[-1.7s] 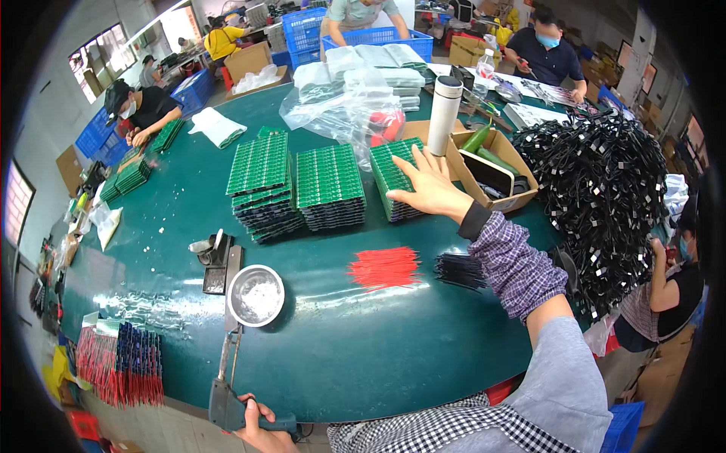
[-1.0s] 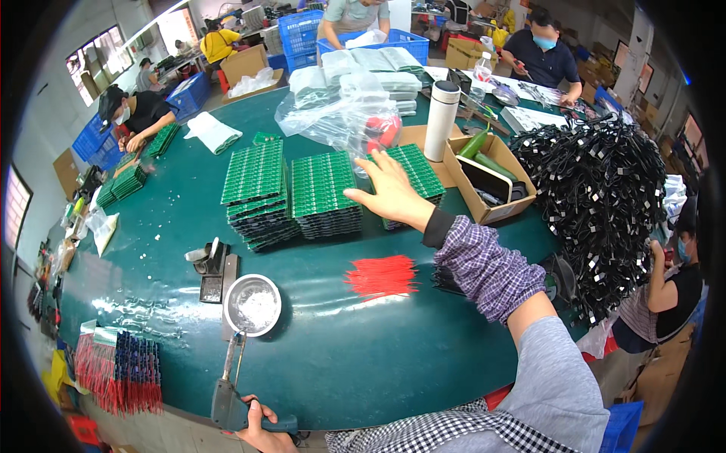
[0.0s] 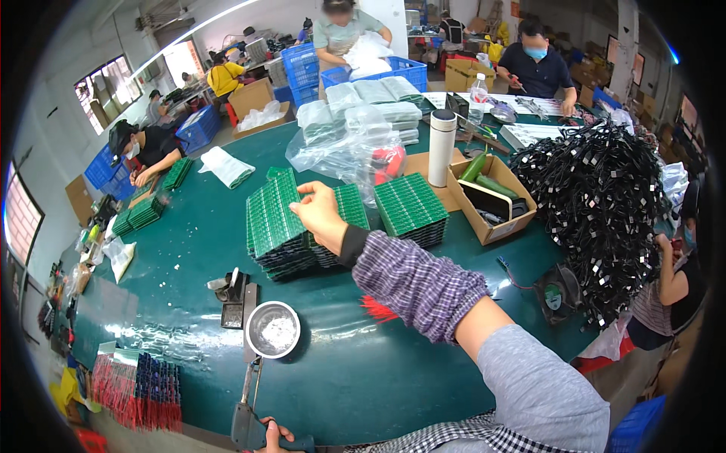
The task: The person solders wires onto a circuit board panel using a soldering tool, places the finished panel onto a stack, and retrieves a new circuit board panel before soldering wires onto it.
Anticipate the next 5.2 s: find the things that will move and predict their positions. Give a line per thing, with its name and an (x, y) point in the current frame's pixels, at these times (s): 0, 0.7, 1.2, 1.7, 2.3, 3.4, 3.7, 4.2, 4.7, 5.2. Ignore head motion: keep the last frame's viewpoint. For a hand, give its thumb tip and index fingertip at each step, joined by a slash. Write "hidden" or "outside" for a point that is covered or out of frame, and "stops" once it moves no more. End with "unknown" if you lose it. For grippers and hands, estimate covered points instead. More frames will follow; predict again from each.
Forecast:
dark green soldering gun: (246, 421) (260, 421) (277, 419) (286, 418) (289, 420) (284, 425) (284, 424) (283, 425) (295, 424) (341, 435)
green circuit board panel: (275, 213) (366, 393) (358, 400) stops
bunch of red wires: hidden hidden hidden hidden (394, 304) hidden hidden hidden (392, 356) (390, 370)
left hand: (275, 422)/(263, 418) (287, 424)/(270, 415) (305, 422)/(288, 414) (314, 420)/(296, 413) (318, 424)/(293, 414) (310, 427)/(300, 419) (313, 428)/(296, 418) (312, 429)/(298, 418) (323, 438)/(306, 420) (359, 444)/(337, 436)
right hand: (288, 206)/(297, 191) (391, 398)/(394, 379) (408, 330)/(407, 327) (398, 305)/(401, 303) (396, 301)/(394, 299) (408, 340)/(408, 334) (402, 351)/(402, 346) (408, 350)/(406, 345) (404, 361)/(398, 356) (403, 373)/(394, 367)

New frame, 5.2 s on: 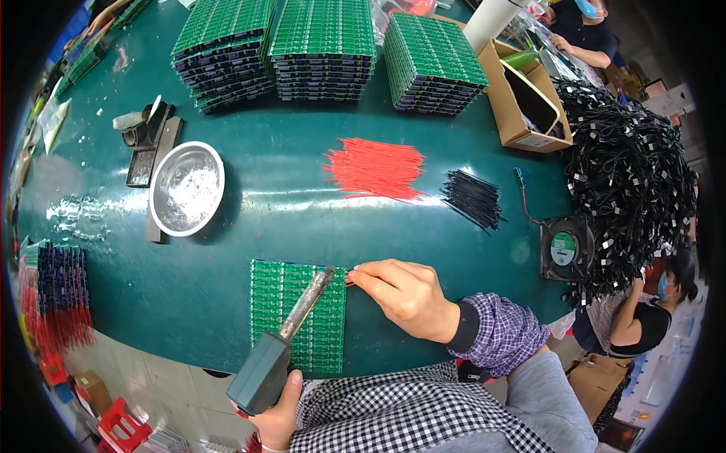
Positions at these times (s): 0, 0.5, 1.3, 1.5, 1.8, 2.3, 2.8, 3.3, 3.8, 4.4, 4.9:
dark green soldering gun: (270, 358) (283, 362) (274, 370) (280, 365) (287, 360) (280, 369) (276, 370) (283, 369) (285, 372) (278, 376) (280, 377)
left hand: (292, 374)/(265, 358) (299, 374)/(283, 366) (288, 379)/(270, 370) (298, 376)/(283, 368) (301, 374)/(288, 363) (299, 379)/(281, 370) (298, 381)/(279, 370) (299, 379)/(284, 373) (300, 382)/(287, 373) (299, 385)/(280, 373) (297, 387)/(281, 377)
right hand: (367, 284)/(358, 274) (367, 286)/(358, 274) (368, 286)/(358, 273) (367, 287)/(358, 272) (366, 286)/(357, 273) (367, 287)/(358, 272) (368, 293)/(360, 278) (364, 292)/(357, 279) (364, 292)/(358, 279) (363, 293)/(357, 280) (366, 302)/(357, 288)

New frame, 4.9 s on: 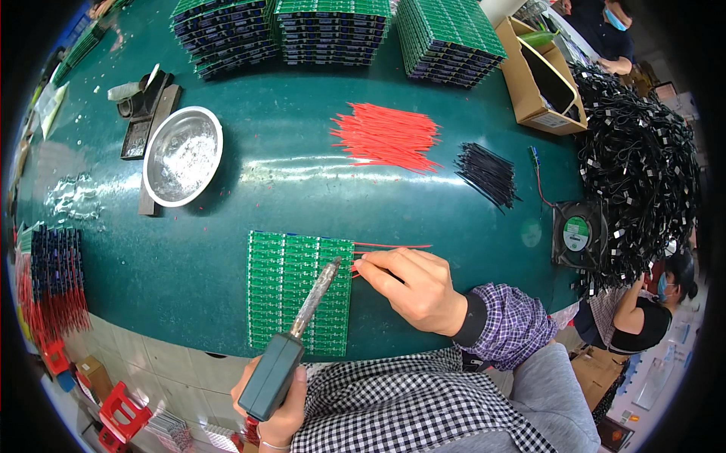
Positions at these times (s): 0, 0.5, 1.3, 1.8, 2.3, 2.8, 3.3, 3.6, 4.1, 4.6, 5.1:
dark green soldering gun: (279, 360) (286, 358) (279, 363) (279, 366) (287, 366) (215, 369) (190, 353) (275, 374) (292, 375) (284, 380) (286, 380)
left hand: (297, 370)/(280, 360) (300, 369)/(286, 358) (297, 372)/(283, 363) (296, 376)/(282, 367) (301, 375)/(289, 368) (236, 368)/(207, 358) (225, 357)/(188, 339) (295, 382)/(280, 374) (305, 384)/(293, 376) stops
right hand: (373, 280)/(365, 264) (371, 279)/(365, 265) (372, 278)/(367, 266) (372, 287)/(367, 274) (372, 287)/(364, 272) (373, 285)/(366, 273) (374, 294)/(371, 281) (370, 295)/(365, 282) (371, 294)/(364, 282) (369, 295)/(363, 280) (371, 304)/(362, 290)

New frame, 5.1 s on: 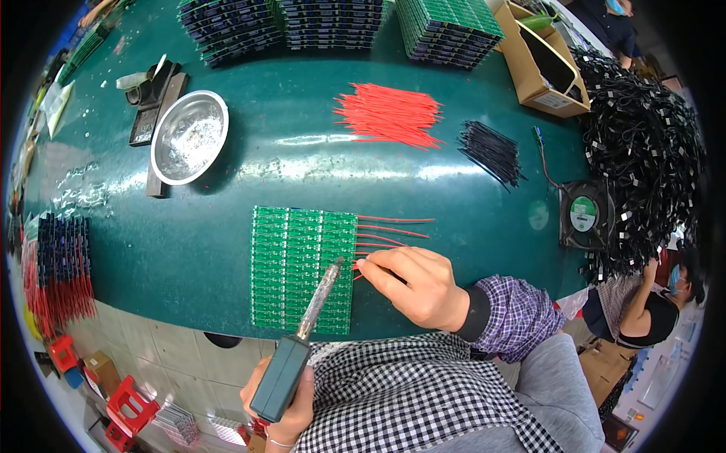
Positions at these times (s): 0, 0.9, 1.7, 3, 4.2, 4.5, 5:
dark green soldering gun: (289, 362) (285, 369) (292, 368) (289, 371) (288, 377) (288, 377) (296, 376)
bunch of red wires: (371, 242) (373, 243) (376, 246) (379, 249) stops
left hand: (305, 371)/(291, 360) (303, 377)/(290, 368) (308, 377)/(293, 368) (307, 379)/(291, 369) (305, 382)/(293, 376) (306, 383)/(291, 375) (309, 383)/(297, 376)
right hand: (375, 282)/(366, 265) (375, 278)/(368, 266) (373, 290)/(363, 274) (372, 293)/(365, 281) (371, 294)/(363, 281) (370, 297)/(363, 286) (371, 300)/(362, 289)

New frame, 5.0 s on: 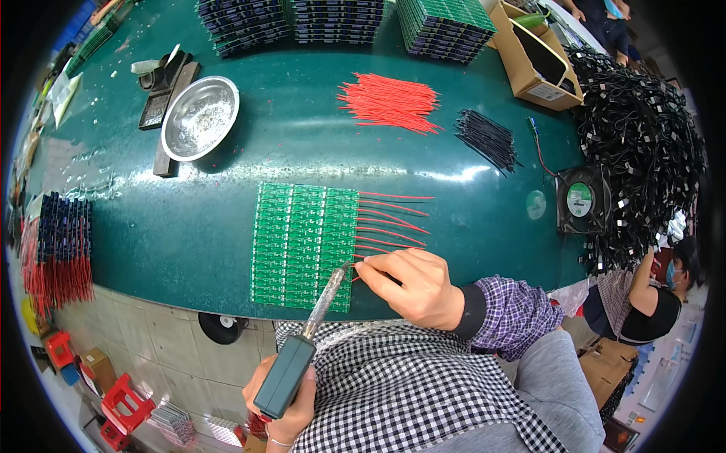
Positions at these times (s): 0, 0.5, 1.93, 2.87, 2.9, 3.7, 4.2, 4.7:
dark green soldering gun: (294, 361) (289, 367) (293, 369) (287, 371) (287, 371) (290, 375) (275, 364) (190, 337)
left hand: (307, 369)/(295, 361) (305, 373)/(294, 366) (307, 377)/(297, 369) (304, 378)/(291, 371) (304, 378)/(291, 371) (307, 381)/(296, 375) (297, 373)/(281, 366) (217, 334)/(182, 325)
right hand: (371, 280)/(363, 267) (373, 282)/(363, 267) (373, 283)/(365, 272) (378, 295)/(362, 275) (378, 295)/(362, 276) (372, 289)/(362, 278) (378, 287)/(366, 269) (379, 284)/(374, 274)

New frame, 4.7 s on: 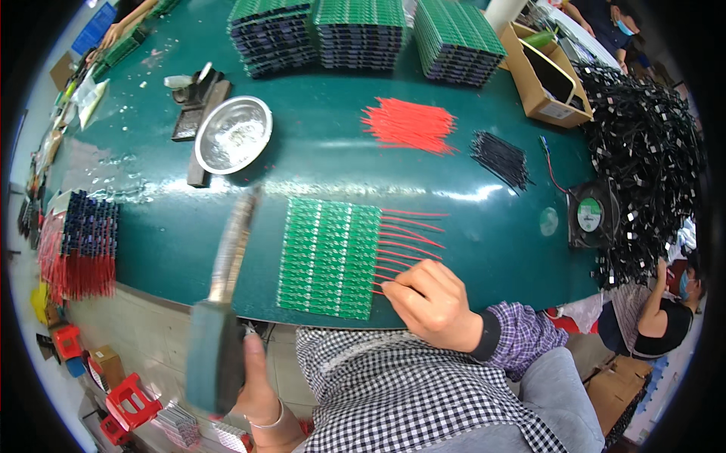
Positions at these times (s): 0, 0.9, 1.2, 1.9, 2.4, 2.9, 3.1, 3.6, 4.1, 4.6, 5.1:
dark green soldering gun: (216, 336) (222, 317) (232, 322) (252, 331) (250, 333) (241, 352) (257, 356) (299, 376) (312, 377) (309, 382) (306, 382)
small bunch of red wires: hidden hidden hidden (395, 124) (399, 148) (467, 170) (374, 272) (373, 298) stops
left hand: (241, 335)/(209, 325) (249, 321)/(228, 309) (258, 325)/(241, 316) (273, 336)/(254, 323) (277, 336)/(261, 330) (280, 368)/(243, 340) (290, 375)/(264, 344) (322, 389)/(304, 380) (326, 388)/(315, 381) (324, 389)/(314, 384) (321, 391)/(308, 383)
right hand: (395, 295)/(392, 285) (395, 144)/(402, 139) (400, 138)/(401, 133) (408, 140)/(402, 127) (417, 159)/(409, 150) (416, 204)/(412, 197) (397, 278)/(384, 270) (390, 306)/(380, 299) stops

